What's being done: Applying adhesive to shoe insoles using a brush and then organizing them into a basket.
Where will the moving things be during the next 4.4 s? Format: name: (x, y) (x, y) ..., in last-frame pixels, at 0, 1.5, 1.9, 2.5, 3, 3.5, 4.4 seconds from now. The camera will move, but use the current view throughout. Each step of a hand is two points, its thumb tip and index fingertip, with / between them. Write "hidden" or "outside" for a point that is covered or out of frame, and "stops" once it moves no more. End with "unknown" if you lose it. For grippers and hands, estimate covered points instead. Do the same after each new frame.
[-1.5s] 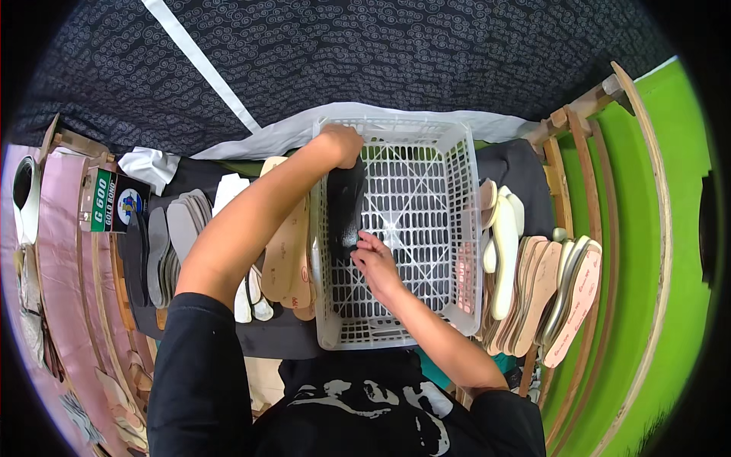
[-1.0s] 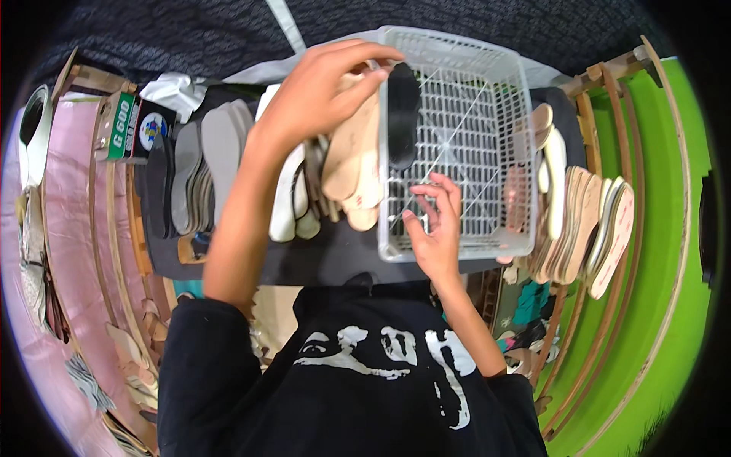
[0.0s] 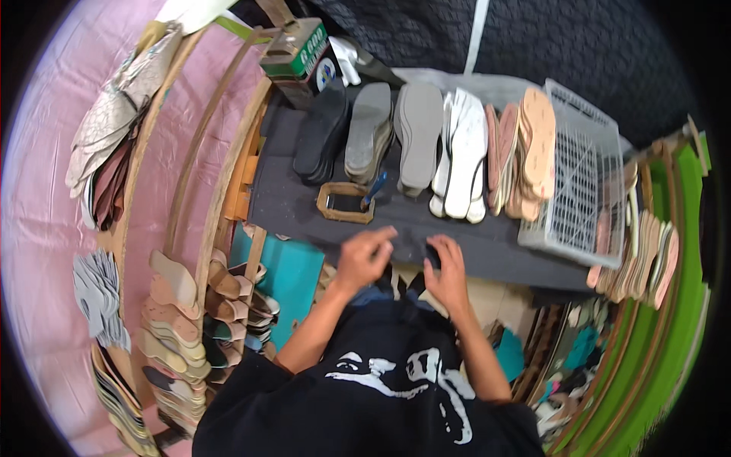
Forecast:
black insole: (319, 128) (319, 157) (393, 231) (427, 243) stops
blue-handled brush: (373, 190) (373, 190) (373, 190) (373, 190) (374, 191) (354, 202) (434, 245)
left hand: (389, 244)/(391, 232) (295, 141)/(323, 141) (307, 213)/(336, 210) (371, 242)/(369, 234) (345, 208)/(321, 184) (350, 224)/(334, 188) (339, 218)/(324, 188)
right hand: (429, 262)/(431, 240) (349, 213)/(355, 199) (468, 256)/(466, 246) (470, 261)/(476, 240) (376, 202)/(388, 184) (366, 206)/(367, 197) (432, 244)/(436, 240)

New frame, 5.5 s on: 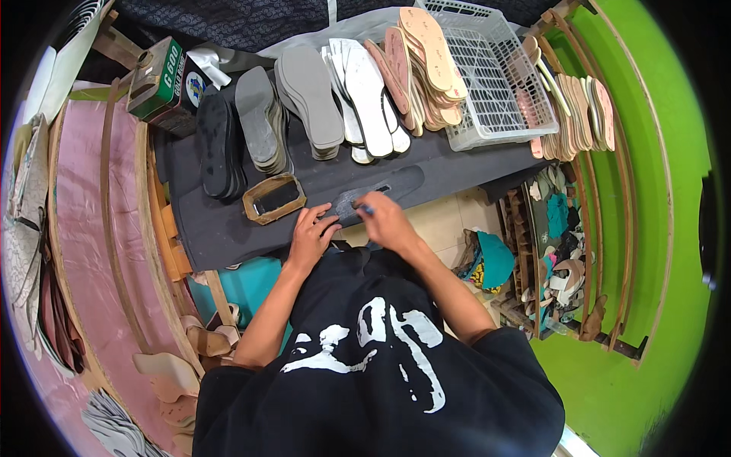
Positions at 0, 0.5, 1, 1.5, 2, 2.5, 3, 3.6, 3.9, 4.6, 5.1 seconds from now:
blue-handled brush: (363, 208) (368, 199) (435, 169) (440, 171) (440, 180) (433, 182) (404, 200) (432, 175) (390, 196) (431, 181) (413, 207)
left hand: (339, 229)/(336, 217) (338, 227)/(334, 220) (336, 227)/(329, 222) (336, 226)/(329, 221) (336, 226)/(330, 222) (336, 224)/(330, 220) (336, 224)/(332, 218) (347, 219)/(341, 212) (344, 219)/(338, 213) (350, 214)/(348, 207) (352, 237)/(349, 204)
right hand: (361, 210)/(362, 204) (361, 202)/(363, 198) (424, 171)/(427, 168) (432, 170)/(433, 168) (431, 181)/(431, 178) (423, 182)/(424, 178) (392, 201)/(395, 197) (424, 171)/(427, 166) (374, 204)/(377, 200) (417, 182)/(420, 177) (406, 205)/(406, 198)

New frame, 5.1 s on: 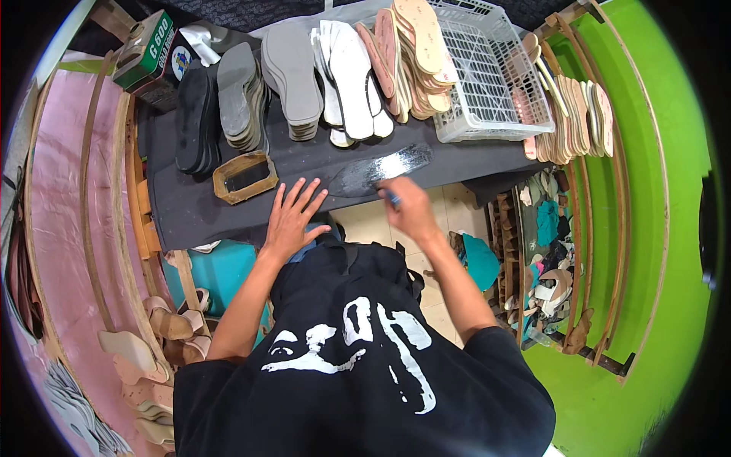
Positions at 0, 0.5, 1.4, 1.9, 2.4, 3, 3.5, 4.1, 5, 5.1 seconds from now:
blue-handled brush: (389, 195) (381, 195) (434, 168) (382, 191) (438, 159) (384, 193) (352, 194) (355, 191) (340, 173) (344, 171)
left hand: (326, 226)/(324, 191) (303, 213)/(327, 190) unknown
right hand: (385, 195)/(384, 187) (382, 198)/(377, 186) (418, 168)/(422, 165) (371, 194)/(374, 189) (429, 160)/(433, 156) (371, 196)/(374, 192) (347, 198)/(348, 193) (346, 197)/(347, 192) (339, 185)/(341, 180) (340, 182)/(341, 176)

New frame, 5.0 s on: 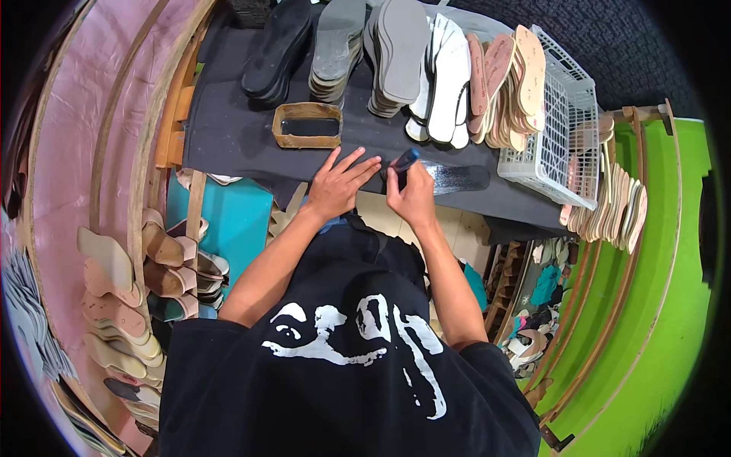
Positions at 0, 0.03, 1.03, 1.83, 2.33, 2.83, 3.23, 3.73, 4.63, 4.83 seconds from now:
blue-handled brush: (402, 162) (406, 162) (394, 185) (444, 161) (434, 160) (417, 171) (409, 170) (404, 170) (426, 177) (411, 182)
left hand: (352, 184)/(379, 165) (351, 184)/(379, 165) (348, 186)/(381, 170) (347, 186)/(381, 170) (350, 184)/(369, 170) (352, 183)/(363, 172) stops
right hand: (395, 173)/(400, 169) (397, 170)/(402, 166) (401, 188)/(401, 179) (426, 161)/(430, 157) (416, 163)/(421, 157) (404, 173)/(408, 167) (399, 171)/(403, 167) (396, 174)/(401, 168) (412, 177)/(416, 175) (403, 181)/(407, 179)

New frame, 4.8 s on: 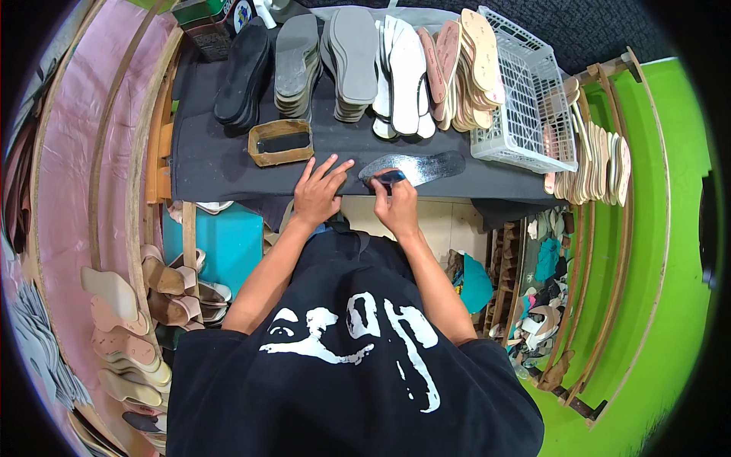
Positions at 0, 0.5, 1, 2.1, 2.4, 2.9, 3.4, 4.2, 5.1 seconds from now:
blue-handled brush: (387, 178) (385, 177) (382, 190) (406, 185) (400, 192) (399, 200) (395, 178) (420, 180) (466, 152)
left hand: (335, 193)/(341, 178) (335, 192)/(342, 179) (349, 196)/(343, 181) (356, 187)/(351, 170) (358, 196)/(358, 177) (359, 194)/(361, 177) (359, 193)/(361, 177) (356, 183)/(355, 174) (355, 183)/(355, 177)
right hand: (379, 179)/(382, 176) (377, 179)/(379, 174) (373, 194)/(377, 189) (388, 188)/(394, 185) (386, 192)/(391, 188) (385, 199)/(390, 194) (384, 181)/(389, 174) (414, 175)/(417, 172) (460, 154)/(463, 148)

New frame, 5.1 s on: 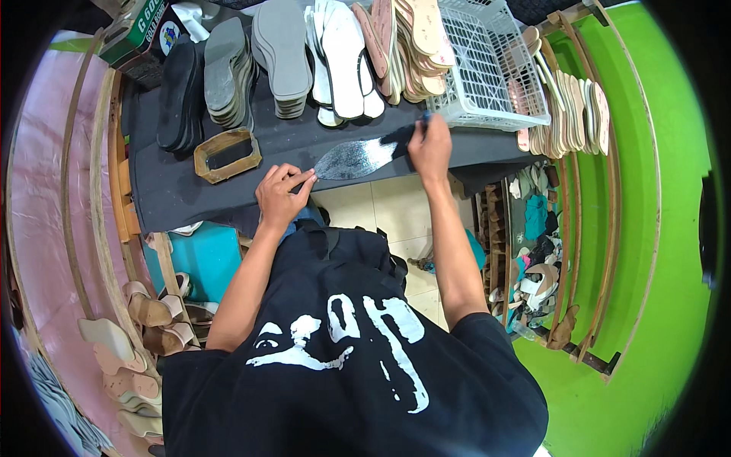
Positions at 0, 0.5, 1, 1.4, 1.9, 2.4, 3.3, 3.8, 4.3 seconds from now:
blue-handled brush: (424, 122) (392, 136) (338, 157) (330, 173) (377, 158) (421, 149) (360, 159) (351, 166) (333, 165)
right hand: (417, 125)/(420, 119) (377, 137)/(381, 135) (334, 161)/(336, 156) (335, 172)/(335, 164) (372, 157)/(373, 150) (410, 148)/(412, 144) (352, 163)/(355, 159) (351, 167)/(350, 157) (331, 164)/(333, 155)

